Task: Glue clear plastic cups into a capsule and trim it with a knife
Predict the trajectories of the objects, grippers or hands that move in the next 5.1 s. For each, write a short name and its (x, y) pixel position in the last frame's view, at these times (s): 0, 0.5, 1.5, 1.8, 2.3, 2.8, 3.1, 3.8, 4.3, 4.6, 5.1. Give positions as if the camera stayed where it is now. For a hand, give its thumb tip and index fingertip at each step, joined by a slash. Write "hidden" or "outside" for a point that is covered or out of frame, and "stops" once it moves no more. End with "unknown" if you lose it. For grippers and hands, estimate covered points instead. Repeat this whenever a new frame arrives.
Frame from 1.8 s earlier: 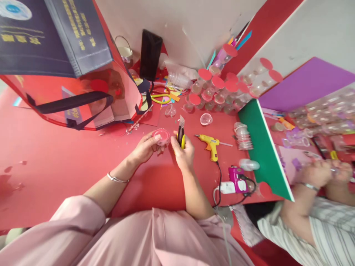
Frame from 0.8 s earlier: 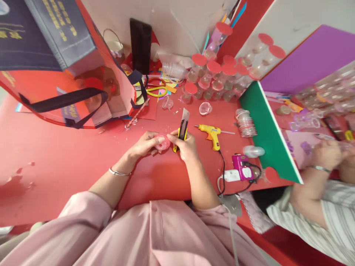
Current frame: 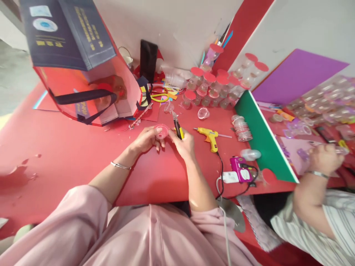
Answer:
small clear plastic cup: (161, 132) (162, 136) (143, 126) (141, 126) (142, 126) (142, 126) (141, 126) (141, 126) (141, 126) (143, 125) (152, 130)
yellow and black utility knife: (179, 129) (174, 131) (163, 132) (163, 132) (163, 133) (163, 134) (162, 133) (162, 133) (162, 133) (173, 131) (175, 131)
left hand: (162, 129)/(164, 135) (159, 127)/(165, 134) (150, 128)/(146, 121) (152, 128)/(144, 121) (151, 128)/(143, 121) (151, 127)/(143, 121) (151, 127)/(143, 122) (151, 127)/(142, 121) (152, 126)/(143, 121) (154, 128)/(145, 118) (164, 136)/(153, 124)
right hand: (169, 130)/(171, 131) (163, 134)/(167, 135) (163, 137)/(164, 127) (164, 137)/(164, 127) (163, 137)/(164, 128) (163, 137)/(163, 128) (163, 137)/(164, 128) (163, 138)/(163, 128) (163, 137)/(165, 127) (170, 132)/(170, 125) (163, 135)/(168, 133)

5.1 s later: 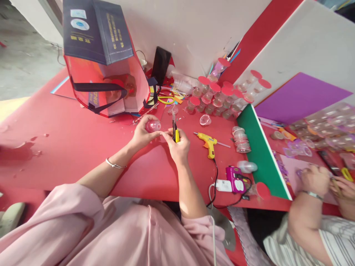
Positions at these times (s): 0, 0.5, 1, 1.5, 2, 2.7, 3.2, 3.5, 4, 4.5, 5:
small clear plastic cup: (154, 126) (157, 131) (158, 133) (157, 131) (158, 132) (158, 133) (158, 128) stops
yellow and black utility knife: (175, 131) (177, 131) (172, 133) (175, 132) (173, 133) (175, 132) (176, 138) (170, 138) (170, 138) (171, 138) (175, 137)
left hand: (164, 134)/(156, 122) (164, 136)/(162, 127) (161, 137)/(162, 129) (163, 137)/(160, 127) (162, 137)/(162, 127) (164, 138)/(162, 127) (157, 126)/(158, 122) (158, 127)/(159, 119) (159, 132)/(159, 120) stops
right hand: (164, 132)/(168, 132) (166, 132)/(171, 132) (166, 133)/(168, 133) (167, 133)/(170, 132) (166, 133)/(168, 133) (166, 134)/(170, 134) (176, 138)/(174, 134) (172, 142)/(171, 135) (171, 141)/(171, 134) (173, 142)/(173, 134) (175, 141)/(175, 134)

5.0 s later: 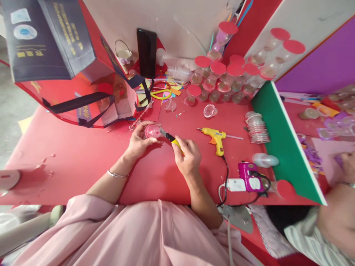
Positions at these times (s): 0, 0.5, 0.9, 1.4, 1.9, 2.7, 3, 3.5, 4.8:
small clear plastic cup: (153, 132) (153, 131) (154, 132) (154, 131) (165, 140) (168, 143) (162, 141) (155, 144) (155, 136)
yellow and black utility knife: (174, 140) (169, 144) (172, 143) (175, 141) (179, 141) (178, 142) (181, 141) (169, 150) (169, 144)
left hand: (158, 140)/(153, 125) (157, 139)/(153, 124) (159, 141)/(154, 125) (158, 138)/(154, 125) (161, 138)/(165, 132) (166, 144)/(167, 136) (159, 135)/(164, 133) (159, 139)/(159, 135) (161, 142)/(158, 127)
right hand: (175, 145)/(174, 137) (172, 149)/(171, 140) (174, 147)/(173, 138) (176, 145)/(175, 137) (166, 148)/(171, 137) (165, 149)/(169, 141) (173, 144)/(172, 139) (170, 146)/(166, 151) (171, 150)/(171, 139)

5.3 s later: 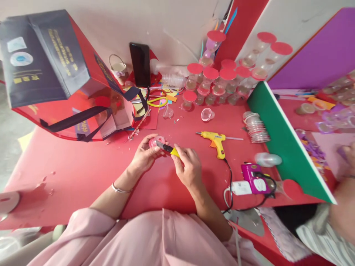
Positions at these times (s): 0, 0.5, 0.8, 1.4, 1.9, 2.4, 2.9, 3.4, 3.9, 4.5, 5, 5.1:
yellow and black utility knife: (171, 151) (174, 152) (174, 153) (177, 152) (173, 154) (180, 150) (173, 154) (180, 150) (173, 154) stops
left hand: (160, 148)/(156, 136) (159, 145)/(160, 134) (158, 144)/(161, 136) (158, 145)/(162, 139) stops

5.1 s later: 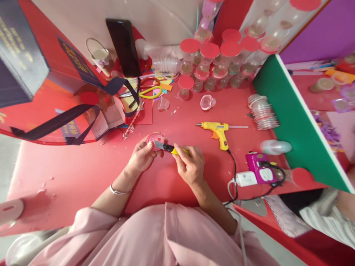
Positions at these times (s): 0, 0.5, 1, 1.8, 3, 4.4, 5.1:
yellow and black utility knife: (171, 149) (182, 142) (167, 146) (168, 146) (173, 146) (174, 149) (172, 150)
left hand: (153, 144)/(159, 135) (148, 141)/(158, 135) (152, 146)/(152, 132) (160, 147)/(153, 133) (157, 149)/(152, 131) (154, 144)/(156, 132) (157, 146)/(153, 132)
right hand: (176, 154)/(174, 144) (182, 149)/(183, 138) (172, 153)/(171, 140) (171, 151)/(171, 139) (177, 153)/(175, 143) stops

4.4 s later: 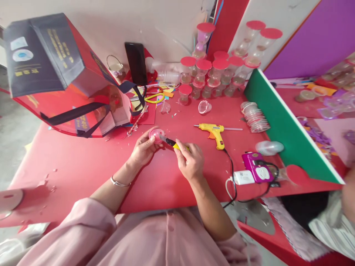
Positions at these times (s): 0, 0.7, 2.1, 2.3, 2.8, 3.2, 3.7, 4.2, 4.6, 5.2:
small clear plastic cup: (156, 136) (157, 136) (156, 135) (157, 136) (157, 137) (156, 137) (156, 138) (155, 140) (155, 139) (148, 137)
yellow and black utility knife: (174, 144) (172, 145) (177, 142) (172, 144) (175, 143) (173, 144) (177, 142) (178, 141) (180, 140) (187, 136)
left hand: (156, 137)/(158, 129) (158, 139)/(156, 129) (157, 139)/(154, 129) (157, 139)/(157, 129) (155, 139)/(157, 129) (154, 137)/(159, 129) (151, 135)/(158, 131) (149, 133)/(160, 134) (154, 137)/(154, 129) (156, 139)/(150, 128)
right hand: (178, 149)/(176, 139) (176, 150)/(174, 140) (181, 148)/(181, 136) (176, 150)/(175, 140) (178, 149)/(177, 139) (177, 150)/(175, 140) (180, 149)/(179, 139) (180, 149)/(178, 139) (182, 147)/(183, 135) (191, 145)/(190, 135)

